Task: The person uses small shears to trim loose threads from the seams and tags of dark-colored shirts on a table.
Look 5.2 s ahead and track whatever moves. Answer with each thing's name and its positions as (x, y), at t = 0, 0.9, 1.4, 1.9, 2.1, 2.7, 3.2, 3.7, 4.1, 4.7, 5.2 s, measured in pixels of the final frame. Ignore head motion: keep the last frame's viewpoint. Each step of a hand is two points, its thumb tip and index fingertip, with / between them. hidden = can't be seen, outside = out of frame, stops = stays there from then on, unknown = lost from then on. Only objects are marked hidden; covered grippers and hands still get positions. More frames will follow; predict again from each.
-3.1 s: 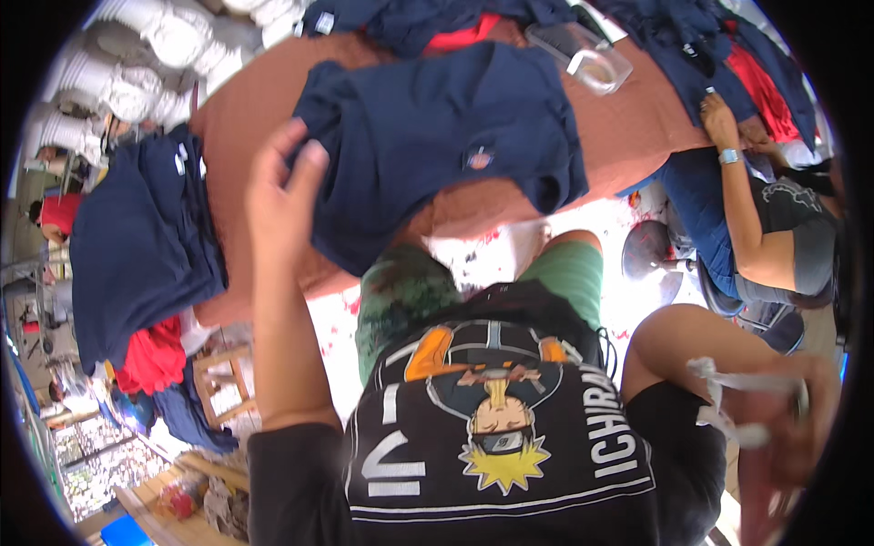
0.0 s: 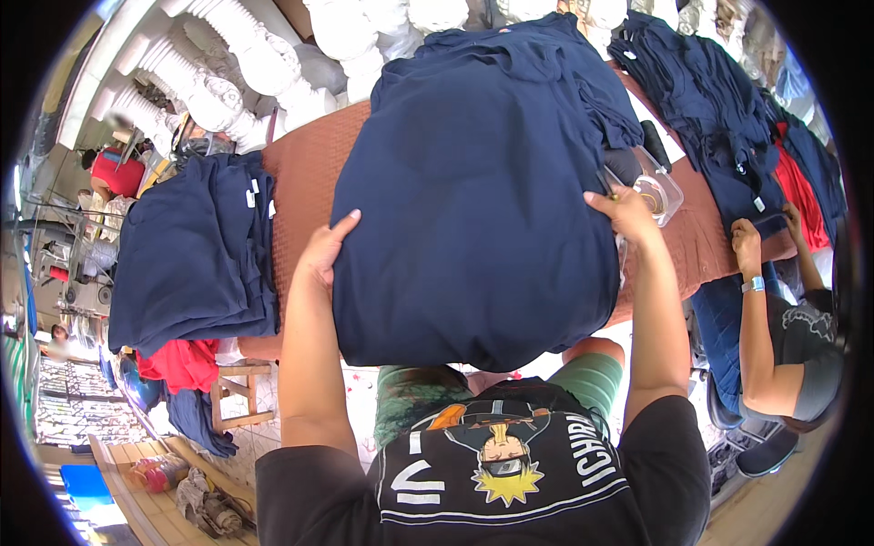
navy shirt with dark logo patch: (478, 212) (230, 117) (215, 255) (259, 268) stops
navy shirt with red logo patch: hidden (517, 77) (517, 77) (517, 77) (517, 77) (534, 171) (266, 292) (411, 198) (491, 236) (486, 234) (465, 242)
small thread snips with white ribbon: (606, 184) hidden hidden (566, 244) (573, 256) (553, 275) (467, 286) (598, 273) (667, 269) (638, 286) (612, 310)
left hand: (343, 205)/(350, 213) (32, 216)/(35, 210) (101, 291)/(101, 290) (404, 115)/(401, 120) (419, 98)/(418, 110) (363, 159)/(400, 132) (33, 335)/(32, 319) outside (524, 223)/(527, 209) (533, 296)/(534, 289) (441, 262)/(444, 247)

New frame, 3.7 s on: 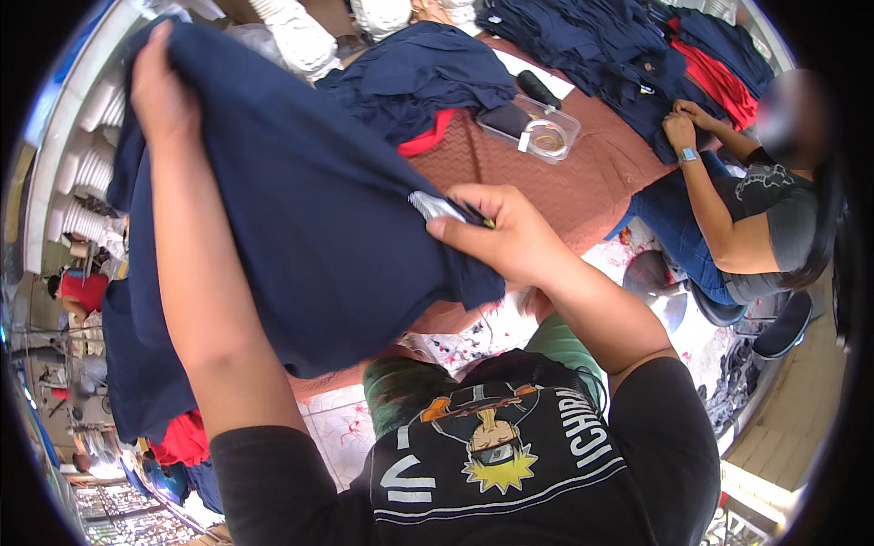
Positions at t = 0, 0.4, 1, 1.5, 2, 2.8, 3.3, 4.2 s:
navy shirt with red logo patch: (307, 218) (419, 230) (408, 230) (388, 245) (380, 254) (381, 255) (379, 252) (374, 246)
small thread snips with white ribbon: (478, 217) (584, 195) (560, 221) (532, 251) (509, 267) (483, 275) (470, 264) (462, 265)
left hand: (154, 44)/(171, 29) (423, 206)/(424, 193) (452, 266)/(452, 260) (362, 266)/(360, 252) (440, 290)/(438, 284) (452, 280)/(448, 264) (450, 273)/(446, 267) (440, 275)/(432, 272)
right hand: (433, 230)/(434, 235) (557, 204)/(556, 195) (546, 231)/(548, 198) (506, 265)/(500, 249) (501, 273)/(492, 259) (473, 280)/(472, 270) (460, 269)/(457, 259) (467, 270)/(465, 258)

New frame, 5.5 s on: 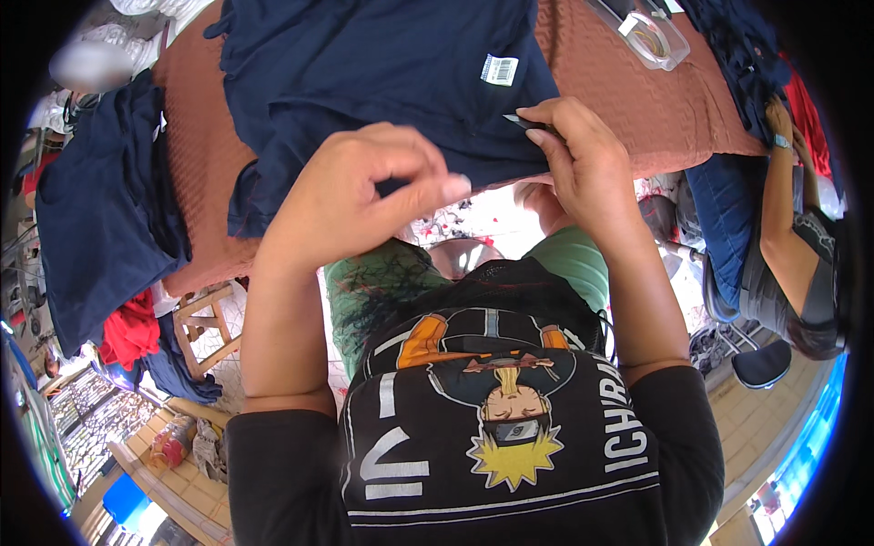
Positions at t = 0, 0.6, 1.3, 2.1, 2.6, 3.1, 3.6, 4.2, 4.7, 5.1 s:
small thread snips with white ribbon: (530, 124) (516, 143) (541, 131) (571, 133) (566, 133) (526, 123) (522, 137) (508, 135) (517, 133) (511, 117)
left hand: (450, 189)/(435, 191) (467, 149)/(464, 137) (411, 200)/(406, 192) (439, 93)/(434, 77) (499, 136)/(494, 121) (472, 144)/(466, 118) (468, 110)/(463, 103) (471, 111)/(464, 105) (456, 92)/(450, 98) (436, 161)/(447, 169)
right hand: (530, 136)/(526, 119) (516, 150)/(515, 135) (532, 143)/(534, 114) (539, 125)/(546, 118) (536, 128)/(542, 117) (517, 126)/(519, 102) (513, 139)/(510, 121) (505, 141)/(500, 126) (512, 140)/(506, 119) (512, 122)/(510, 106)

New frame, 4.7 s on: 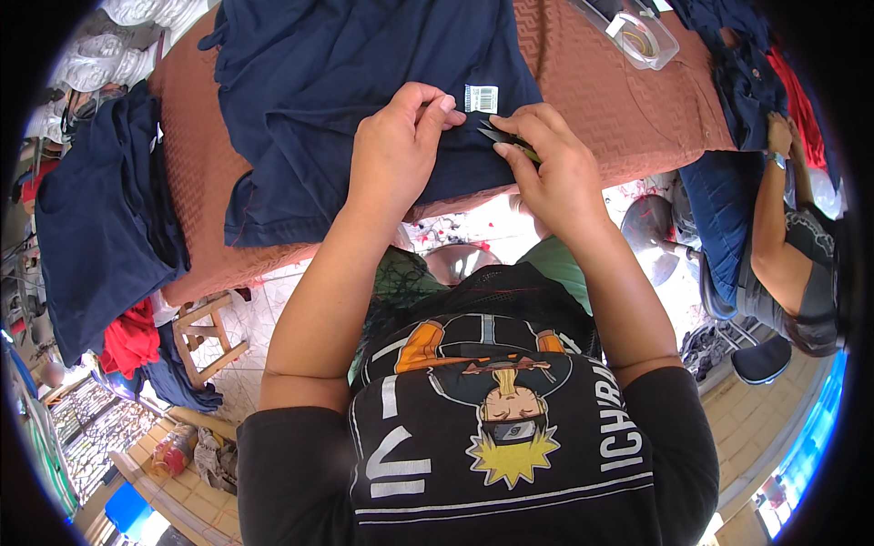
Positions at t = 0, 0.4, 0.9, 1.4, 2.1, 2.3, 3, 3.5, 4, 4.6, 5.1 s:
navy shirt with red logo patch: (362, 90) (362, 89) (362, 89) (362, 89) (376, 71) (408, 82) (405, 81) (402, 82) (400, 83) (392, 83) (377, 90)
small thread snips with white ribbon: (508, 139) (502, 123) (496, 110) (431, 120) (640, 59) (626, 104) (435, 137) (431, 138) (431, 138) (395, 137) (421, 113)
left hand: (448, 99)/(443, 105) (427, 169)/(439, 176) (393, 301)/(380, 275) (425, 245)/(414, 207) (286, 199)/(269, 166) (303, 228)/(309, 218) (372, 164)/(370, 149) (373, 149)/(369, 139) (372, 150)/(371, 143) (356, 139)/(363, 142) (221, 323)/(254, 314)
right hand: (503, 145)/(498, 125) (503, 128)/(501, 112) (481, 118)/(479, 92) (411, 131)/(421, 95) (594, 52)/(584, 19) (625, 98)/(627, 74) (421, 147)/(419, 128) (420, 148)/(418, 129) (419, 149)/(417, 128) (405, 146)/(394, 130) (420, 124)/(409, 102)

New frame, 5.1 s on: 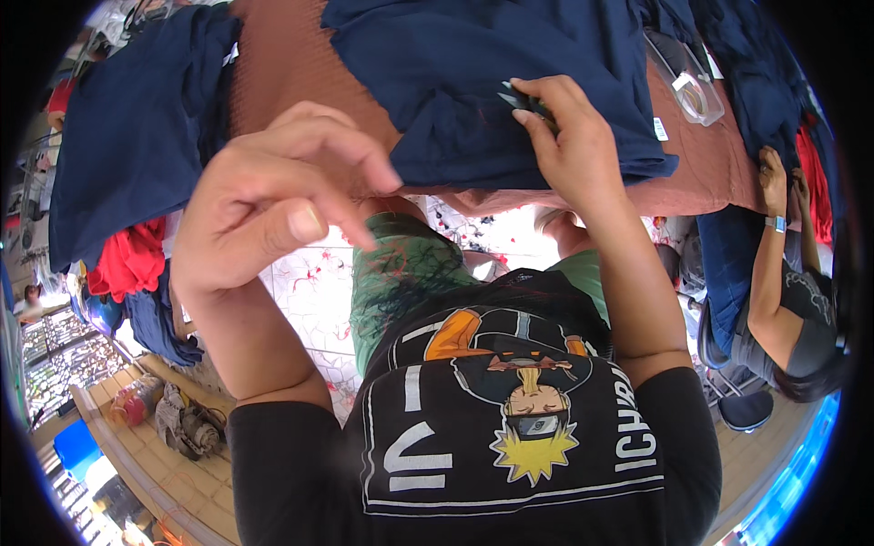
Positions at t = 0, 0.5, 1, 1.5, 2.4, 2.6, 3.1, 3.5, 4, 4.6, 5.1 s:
navy shirt with red logo patch: (498, 71) (498, 71) (493, 63) (492, 75) (500, 76) (502, 75) (502, 76) (503, 76) (501, 66) (412, 25) (399, 1)
small thread snips with white ribbon: (527, 104) (540, 124) (592, 127) (627, 72) (523, 144) (520, 144) (518, 132) (518, 134) (589, 97) (742, 106) outside
left hand: (339, 207)/(357, 222) (411, 190)/(424, 162) (331, 100)/(359, 97) (409, 111)/(406, 91) (479, 129)/(475, 125) (477, 124)/(474, 116) (468, 132)/(468, 119) (463, 121)/(456, 117) (261, 43)/(355, 64) (123, 128)/(122, 123) (439, 140)/(413, 91)
right hand: (523, 113)/(519, 91) (523, 139)/(524, 105) (567, 127)/(563, 105) (600, 71)/(618, 51) (513, 152)/(505, 133) (513, 151)/(506, 133) (509, 138)/(505, 123) (507, 141)/(501, 123) (572, 101)/(574, 72) (726, 98)/(738, 76) outside

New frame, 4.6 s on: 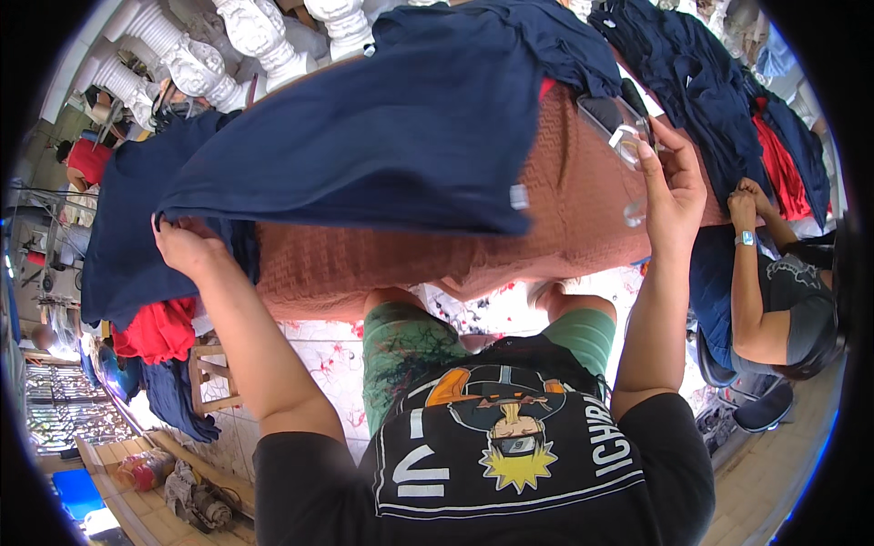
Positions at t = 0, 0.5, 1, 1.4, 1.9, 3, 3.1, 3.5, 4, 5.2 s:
navy shirt with red logo patch: (396, 143) (384, 124) (369, 85) (383, 192) (376, 207) (382, 215) (385, 215) (389, 215) stops
small thread snips with white ribbon: (653, 143) (537, 63) (578, 35) (578, 210) (522, 219) (530, 236) (540, 236) (546, 237) (573, 190) (530, 237)
left hand: (171, 210)/(168, 205) (425, 238)/(402, 199) (210, 229)/(210, 205) (380, 235)/(383, 209) (473, 247)/(471, 235) (487, 260)/(496, 221) (494, 257)/(501, 223) (506, 249)/(515, 224) (509, 238)/(504, 232) (498, 262)/(492, 255)
right hand: (636, 144)/(645, 118) (533, 64)/(523, 49) (542, 37)/(544, 24) (560, 213)/(550, 201) (513, 222)/(509, 212) (519, 238)/(513, 223) (523, 240)/(519, 227) (528, 245)/(528, 250) (549, 186)/(539, 182) (536, 244)/(535, 229)

